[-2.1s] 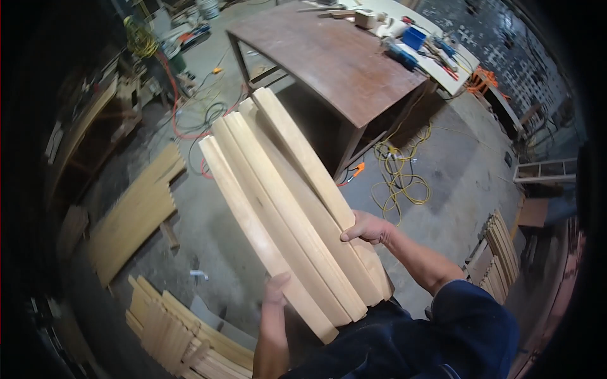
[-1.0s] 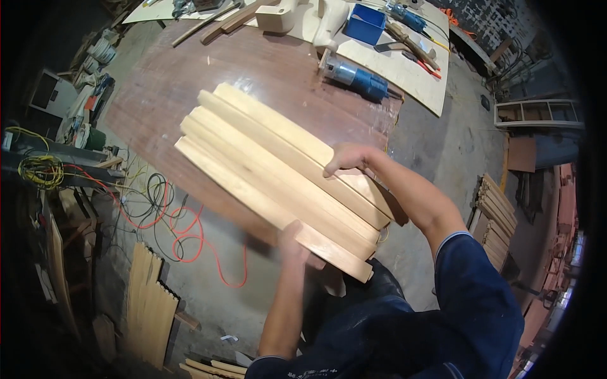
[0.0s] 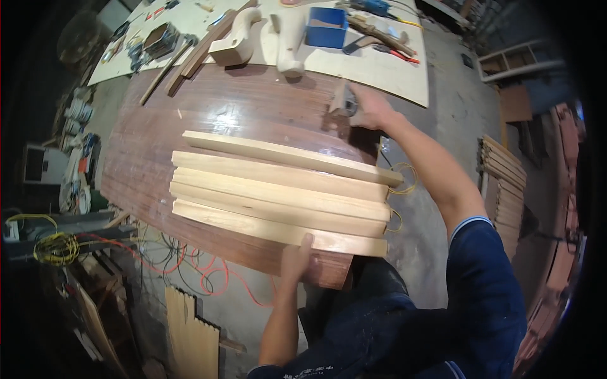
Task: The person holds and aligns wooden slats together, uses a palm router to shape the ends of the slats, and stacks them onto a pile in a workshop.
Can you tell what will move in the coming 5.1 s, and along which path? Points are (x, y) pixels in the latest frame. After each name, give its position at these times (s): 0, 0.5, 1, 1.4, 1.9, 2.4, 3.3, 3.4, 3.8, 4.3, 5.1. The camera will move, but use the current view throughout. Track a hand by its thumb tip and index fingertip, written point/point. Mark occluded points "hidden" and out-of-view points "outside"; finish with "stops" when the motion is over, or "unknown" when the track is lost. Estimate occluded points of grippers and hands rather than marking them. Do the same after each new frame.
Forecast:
curved wooden slat: (270, 230) (284, 231) (293, 239) (296, 239) (296, 239) (296, 239) (290, 237) stops
blue palm router: (349, 107) (452, 253) (409, 255) (428, 264) (435, 260) (426, 267) (404, 248) (404, 248) (404, 246) (404, 246) (405, 251)
left hand: (306, 235)/(306, 246) (348, 248)/(345, 229) (353, 261)/(351, 241) (412, 298)/(413, 267) (411, 295)/(413, 259) (407, 304)/(409, 272) (338, 254)/(337, 237) stops
right hand: (351, 117)/(347, 85) (446, 241)/(452, 217) (402, 269)/(405, 246) (433, 243)/(428, 217) (466, 224)/(451, 220) (443, 233)/(433, 224) (396, 258)/(399, 242) (396, 259)/(399, 243) (396, 257)/(398, 241) (395, 257)/(398, 241) (395, 265)/(396, 248)

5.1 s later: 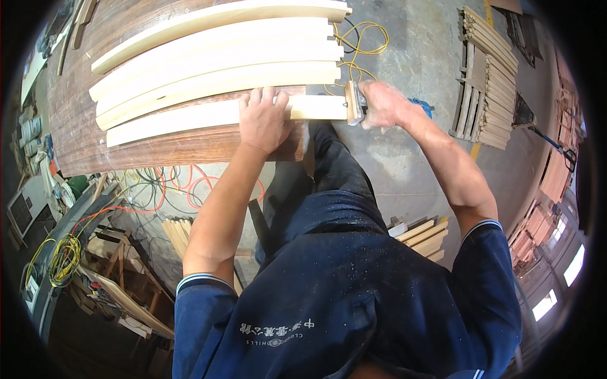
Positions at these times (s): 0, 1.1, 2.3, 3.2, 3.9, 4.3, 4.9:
curved wooden slat: (222, 113) (222, 112) (226, 113) (222, 126) (217, 132) stops
curved wooden slat: (214, 81) (214, 81) (214, 81) (214, 81) (216, 93) stops
blue palm router: (376, 103) (377, 116) (376, 108) (378, 103) (374, 108) (372, 105) (374, 100)
left hand: (289, 119)/(283, 97) (284, 116)/(283, 97) (293, 119)/(284, 96) (296, 140)/(278, 102) (297, 105)/(278, 76) (296, 104)/(283, 75) (298, 104)/(285, 73)
right hand: (368, 123)/(366, 101) (367, 132)/(365, 109) (366, 125)/(364, 103) (372, 123)/(367, 99) (363, 124)/(362, 102) (360, 119)/(361, 96) (359, 113)/(361, 89)

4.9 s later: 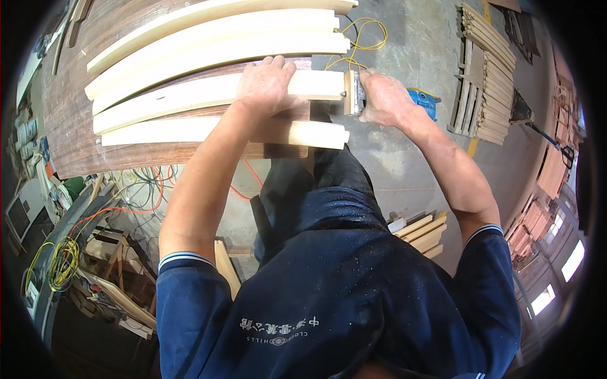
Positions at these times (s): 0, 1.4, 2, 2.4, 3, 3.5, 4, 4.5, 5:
curved wooden slat: (216, 91) (219, 94) (230, 84) stops
curved wooden slat: (212, 55) (212, 55) (213, 56) (218, 67) (218, 67) (218, 67) (218, 68) (217, 67) (209, 79)
blue palm router: (377, 97) (376, 87) (381, 85) (377, 82) (377, 78) (375, 71) (371, 63) (370, 55) (384, 65)
left hand: (301, 100)/(288, 68) (301, 108)/(287, 79) (297, 65)/(279, 39) (300, 75)/(283, 49) (299, 76)/(286, 48) (289, 79)/(286, 52) (288, 77)/(286, 57) (296, 78)/(285, 54) (282, 48)/(265, 18)
right hand: (363, 110)/(365, 85) (362, 98)/(365, 75) (371, 102)/(373, 79) (366, 96)/(367, 75) (366, 92)/(366, 71) (365, 87)/(365, 64) (365, 79)/(364, 58) (368, 72)/(364, 53) (371, 81)/(365, 55)

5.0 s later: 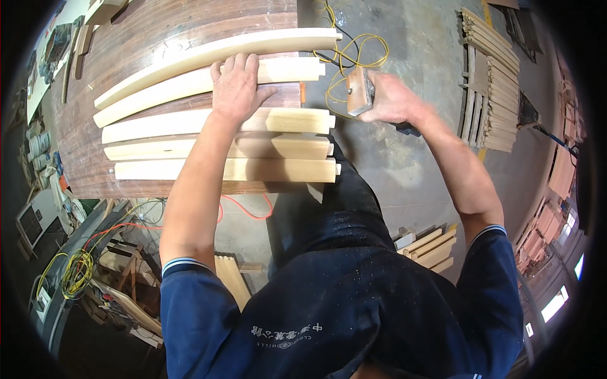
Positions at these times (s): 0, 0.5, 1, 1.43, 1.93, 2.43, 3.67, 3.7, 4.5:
curved wooden slat: (205, 81) (212, 87) (213, 89) (212, 89) (213, 90) (213, 91) (209, 99) stops
curved wooden slat: (212, 51) (212, 51) (212, 51) (212, 51) (212, 51) (212, 51) (221, 66) (220, 68) (216, 68)
blue palm router: (375, 98) (368, 96) (367, 96) (369, 97) (367, 89) (366, 79) (375, 80) (374, 80) (369, 79)
left hand: (276, 85)/(257, 56) (295, 105)/(277, 69) (300, 103)/(277, 71) (301, 103)/(277, 70) (301, 105)/(277, 71) (301, 106)/(278, 74) (298, 82)/(279, 49) stops
right hand: (362, 116)/(356, 88) (359, 115)/(360, 88) (356, 112)/(360, 88) (356, 111)/(360, 87) (355, 106)/(358, 80) (355, 94)/(358, 72) stops

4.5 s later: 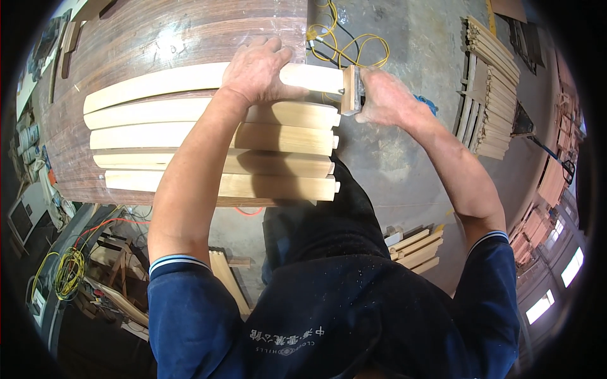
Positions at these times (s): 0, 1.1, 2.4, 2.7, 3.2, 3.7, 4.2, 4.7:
curved wooden slat: (223, 185) (223, 185) (185, 192) (184, 189) (150, 194) (152, 168) (156, 136) (155, 107)
curved wooden slat: (229, 161) (229, 161) (180, 169) (183, 170) (162, 189) (167, 172) (168, 150) (162, 124)
curved wooden slat: (235, 135) (235, 135) (184, 136) (189, 141) (179, 173) (187, 172) (173, 163) (168, 138)
curved wooden slat: (201, 109) (201, 109) (180, 110) (190, 118) (192, 165) (204, 179) (209, 178) (202, 159)
curved wooden slat: (211, 76) (212, 77) (178, 84) (193, 96) (211, 152) (225, 183) (221, 197) (201, 177)
blue palm router: (375, 96) (372, 74) outside stops
left hand: (303, 91)/(285, 56) (300, 91)/(283, 62) (213, 176)/(187, 191) (206, 162)/(190, 171) (169, 181)/(151, 189) (165, 170)/(143, 166) (216, 119)/(193, 102) (230, 98)/(207, 80)
right hand: (362, 111)/(368, 87) (364, 93)/(366, 70) (225, 86)/(215, 44) (217, 128)/(218, 79) (215, 195)/(225, 164) (214, 219)/(216, 218) (204, 191)/(197, 200) (218, 195)/(219, 192)

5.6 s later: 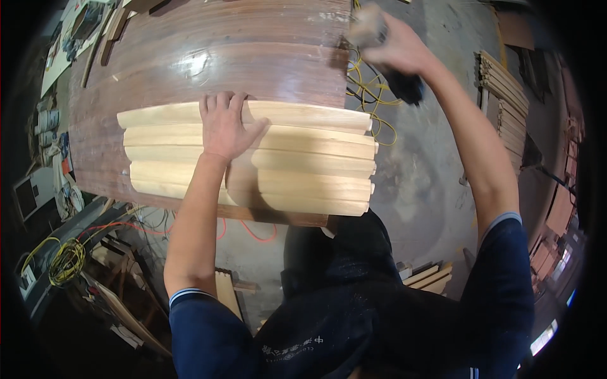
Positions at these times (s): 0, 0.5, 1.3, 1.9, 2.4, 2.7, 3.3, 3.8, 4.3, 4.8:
curved wooden slat: (247, 113) (255, 103) stops
blue palm router: (385, 55) (414, 130) (403, 123) (408, 122) (406, 119) (405, 118) (406, 122) (405, 117) (404, 109) (399, 102)
left hand: (266, 120)/(249, 95) (328, 123)/(311, 88) (322, 116)/(313, 86) (323, 114)/(316, 86) (324, 116)/(315, 88) (325, 118)/(315, 88) stops
right hand: (366, 53)/(363, 21) (400, 145)/(402, 113) (386, 133)/(392, 109) (392, 132)/(394, 107) (389, 129)/(393, 104) (387, 129)/(393, 104) (390, 132)/(393, 109) (387, 129)/(394, 106) (392, 124)/(394, 98) (389, 116)/(393, 93)

